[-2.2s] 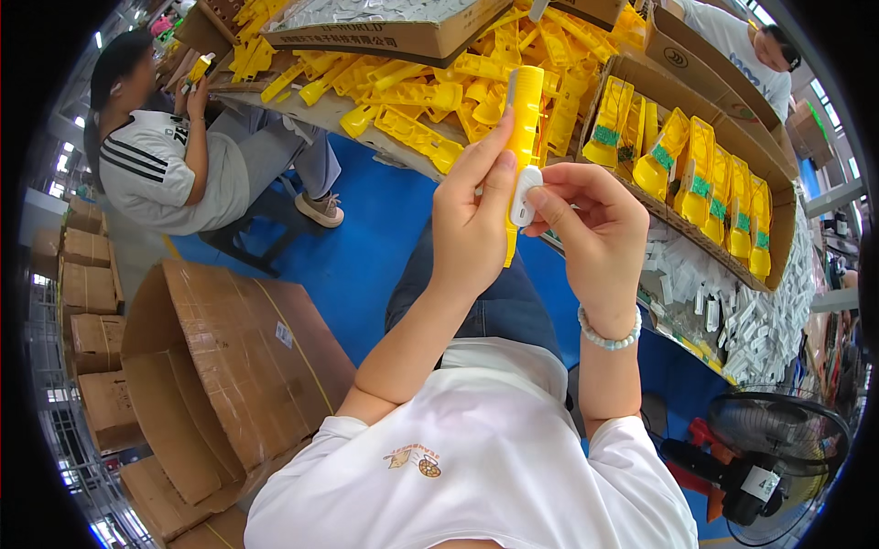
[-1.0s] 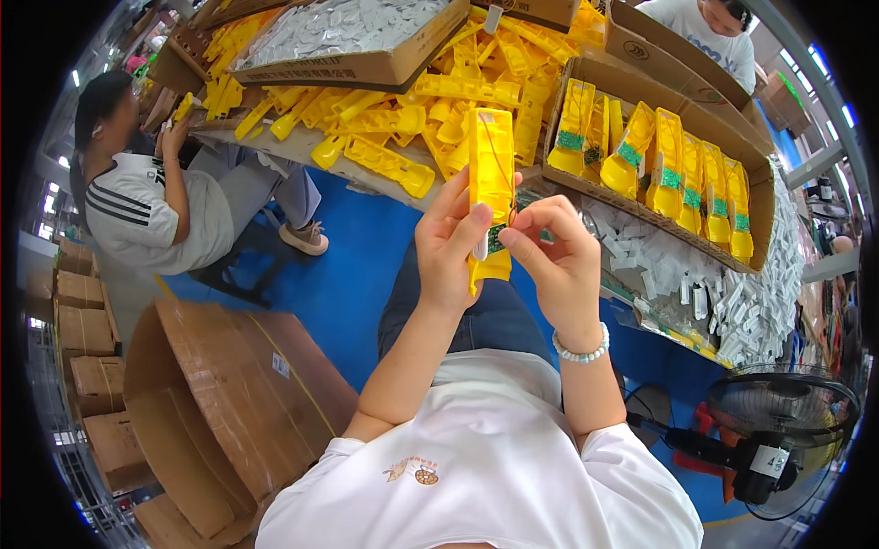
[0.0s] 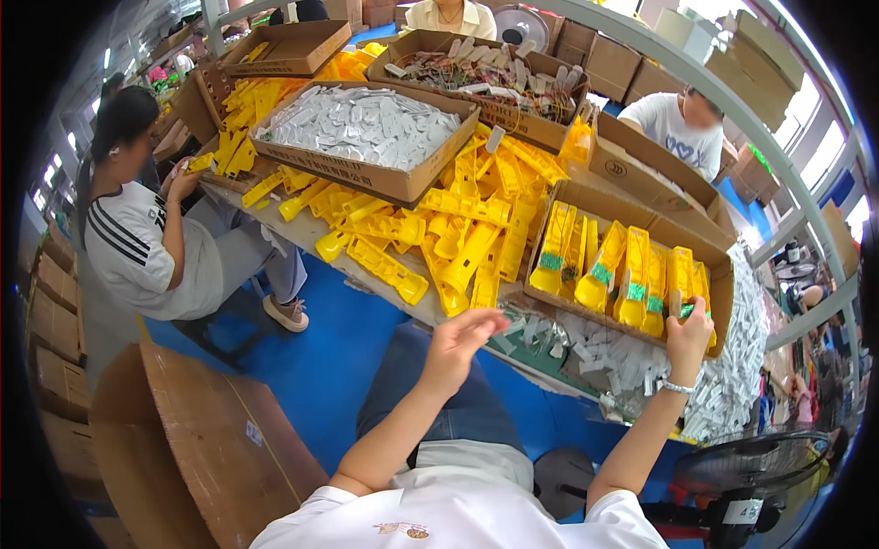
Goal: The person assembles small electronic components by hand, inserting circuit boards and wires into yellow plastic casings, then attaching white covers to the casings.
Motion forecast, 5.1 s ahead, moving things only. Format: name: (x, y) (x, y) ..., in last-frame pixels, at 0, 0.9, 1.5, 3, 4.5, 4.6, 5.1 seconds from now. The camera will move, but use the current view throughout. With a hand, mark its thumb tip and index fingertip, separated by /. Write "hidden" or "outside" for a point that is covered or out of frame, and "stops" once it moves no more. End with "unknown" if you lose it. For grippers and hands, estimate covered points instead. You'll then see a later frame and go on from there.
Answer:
green circuit board with wires: hidden hidden (505, 34) (489, 322) (520, 289) (520, 292) (505, 301)
yellow plastic casing: hidden hidden hidden hidden (527, 244) (524, 248) (513, 257)
left hand: (492, 327)/(504, 316) (366, 380)/(372, 373) (368, 382)/(375, 376) (477, 328)/(483, 311) (531, 254)/(544, 221) (529, 258)/(540, 221) (491, 285)/(498, 240)
right hand: (679, 316)/(695, 303) (457, 62)/(463, 57) (495, 18)/(491, 21) (499, 321)/(495, 317) (538, 285)/(537, 277) (533, 288)/(534, 283) (521, 296)/(523, 294)

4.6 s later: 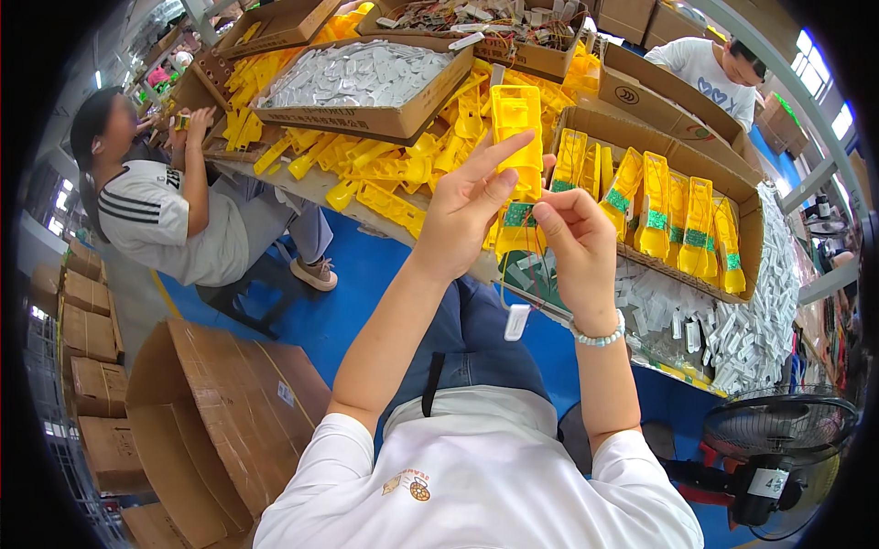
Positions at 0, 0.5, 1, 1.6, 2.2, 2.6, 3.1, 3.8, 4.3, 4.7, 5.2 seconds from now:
green circuit board with wires: (519, 215) (504, 226) (503, 240) (495, 246) (502, 244) (511, 248) (487, 246) hidden hidden (458, 325) (437, 321)
yellow plastic casing: (518, 167) (508, 179) (507, 193) (491, 197) (502, 197) (511, 202) (492, 205) (443, 177) (479, 229) (476, 279) (442, 286)
left hand: (523, 176)/(533, 139) (486, 208)/(490, 162) (485, 225)/(485, 178) (471, 230)/(464, 178) (478, 230)/(475, 182) (477, 237)/(482, 191) (482, 208)/(472, 144) (452, 199)/(422, 143) (475, 263)/(469, 216) (447, 279)/(482, 252) (426, 294)/(426, 279)
right hand: (534, 210)/(535, 207) (521, 220)/(524, 218) (525, 228)/(532, 214) (523, 237)/(521, 227) (527, 236)/(530, 226) (539, 239)/(543, 228) (518, 236)/(518, 224) (538, 229)/(539, 216) (508, 218)/(487, 191) (496, 215)/(486, 204) (454, 274)/(448, 245)

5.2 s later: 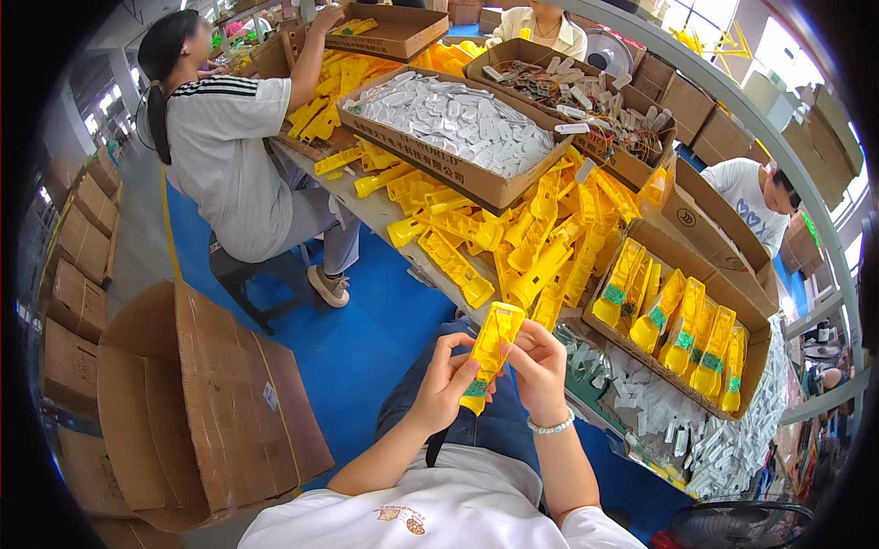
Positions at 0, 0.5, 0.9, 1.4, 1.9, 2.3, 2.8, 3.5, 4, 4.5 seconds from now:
green circuit board with wires: (477, 388) (415, 348) (392, 321) (432, 284) (456, 283) hidden hidden hidden hidden hidden
yellow plastic casing: (490, 357) (408, 318) (380, 293) (413, 252) (435, 255) (467, 271) (487, 276) (507, 288) (501, 302) (516, 352)
white oval cover: hidden hidden hidden (534, 102) (534, 225) (499, 294) (507, 303) (513, 318) (517, 332) (544, 390)
left hand: (476, 362)/(475, 345) (395, 327)/(416, 306) (370, 292)/(394, 274) (403, 230)/(435, 221) (410, 225)/(458, 235) (453, 237)/(485, 239) (482, 247)/(502, 230) (492, 265)/(514, 249) (484, 287)/(505, 266) (502, 353)/(524, 346)
right hand: (505, 349)/(505, 320) (480, 130)/(485, 127) (498, 128)/(507, 130) (531, 108)/(526, 99) (532, 238)/(535, 215) (507, 313)/(515, 276) (517, 317)/(515, 289) (522, 316)/(523, 310) (526, 330)/(527, 330) (522, 389)/(533, 386)

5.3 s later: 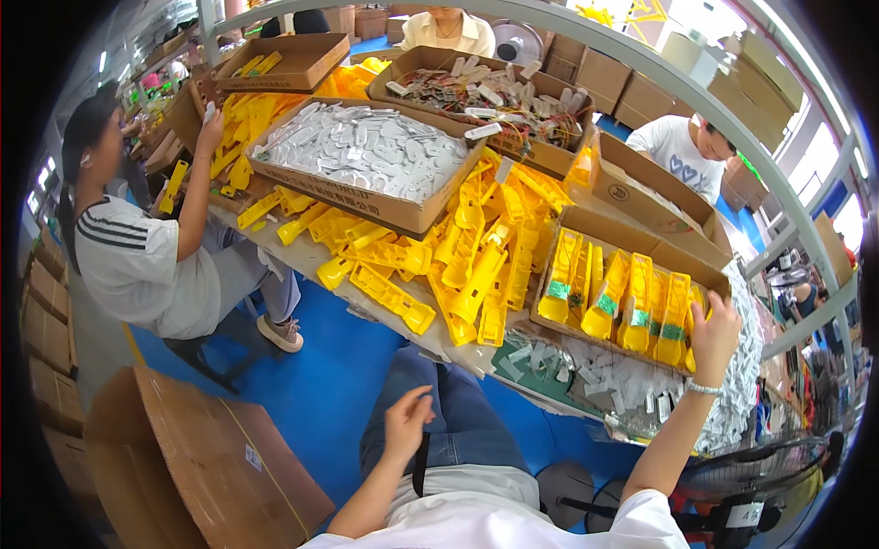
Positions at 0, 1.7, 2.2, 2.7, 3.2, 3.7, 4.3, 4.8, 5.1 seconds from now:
green circuit board with wires: hidden (491, 380) (480, 387) (514, 362) (500, 318) (492, 315) (499, 339) (501, 346) (502, 352)
yellow plastic casing: hidden hidden hidden hidden (454, 267) (504, 294) (509, 303) (514, 307) (511, 314)
left hand: (429, 402)/(431, 390) (481, 388)/(487, 370) (470, 388)/(474, 380) (469, 266)/(444, 245) (465, 291)/(437, 258) (499, 357)/(478, 302) (483, 324)/(496, 297) (487, 334)/(495, 303) (486, 337)/(491, 309)
right hand: (701, 305)/(713, 294) (491, 387)/(500, 377) (490, 395)/(491, 381) (532, 365)/(531, 356) (515, 321)/(513, 318) (509, 314)/(508, 310) (518, 339)/(520, 332) (520, 345)/(525, 337) (520, 348)/(524, 338)

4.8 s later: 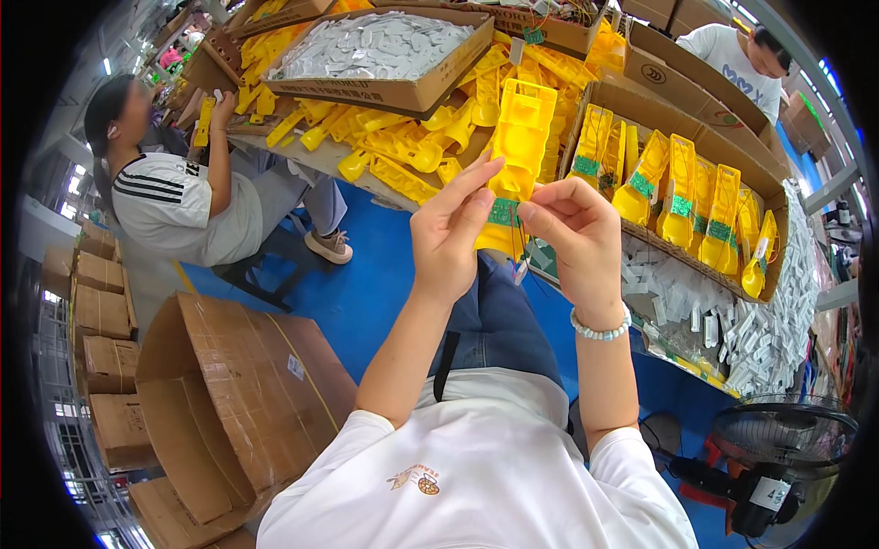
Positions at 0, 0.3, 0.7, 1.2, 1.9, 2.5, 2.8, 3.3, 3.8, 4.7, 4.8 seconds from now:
green circuit board with wires: (504, 211) (506, 219) (509, 230) (514, 236) (461, 180) (440, 214) (466, 272) (464, 295) (469, 300) (354, 255) (356, 255)
yellow plastic casing: (516, 167) (514, 175) (518, 186) (523, 183) (451, 145) (440, 172) (473, 221) (474, 245) (483, 248) (340, 225) (339, 228)
left hand: (487, 197)/(496, 164) (486, 201)/(492, 171) (490, 213)/(495, 184) (494, 227)/(504, 191) (437, 173)/(435, 118) (416, 180)/(423, 142) (451, 239)/(457, 190) (445, 260)/(468, 216) (458, 271)/(459, 227) (315, 242)/(343, 207) (315, 240)/(340, 207)
right hand: (526, 210)/(533, 203) (526, 215)/(533, 204) (534, 225)/(543, 210) (518, 230)/(539, 186) (506, 273)/(512, 204) (540, 186)/(546, 170) (512, 154)/(515, 133) (516, 195)/(502, 146) (477, 223)/(468, 211) (384, 42)/(391, 27) (398, 52)/(403, 38)

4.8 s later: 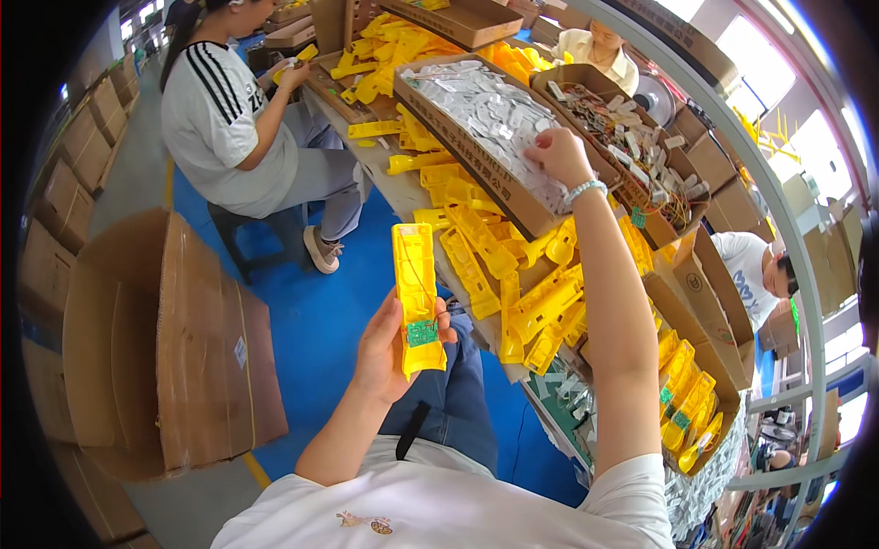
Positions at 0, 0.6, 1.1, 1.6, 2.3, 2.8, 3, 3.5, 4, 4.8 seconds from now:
green circuit board with wires: (422, 332) (461, 294) hidden hidden hidden hidden hidden hidden hidden hidden
yellow plastic casing: (418, 298) (451, 262) (504, 333) (516, 337) (526, 348) (524, 348) (523, 345) (537, 359) (598, 375) hidden
white oval cover: hidden (577, 287) (525, 376) (538, 379) (528, 380) (526, 378) (527, 376) (537, 393) (601, 387) hidden
left hand: (391, 297)/(424, 276) (431, 240)/(472, 242) (489, 301)/(522, 301) (505, 309)/(529, 310) (521, 327)/(534, 326) (517, 328)/(531, 326) (516, 329)/(531, 326) (515, 345)/(535, 332) (553, 367)/(557, 345) (451, 357)/(459, 347)
right hand: (528, 150)/(537, 139) (582, 286)/(589, 254) (535, 378)/(534, 356) (550, 376)/(555, 355) (540, 374)/(545, 360) (538, 373)/(543, 361) (536, 370)/(540, 359) (535, 387)/(544, 384) (604, 386)/(604, 385) (608, 126)/(615, 124)

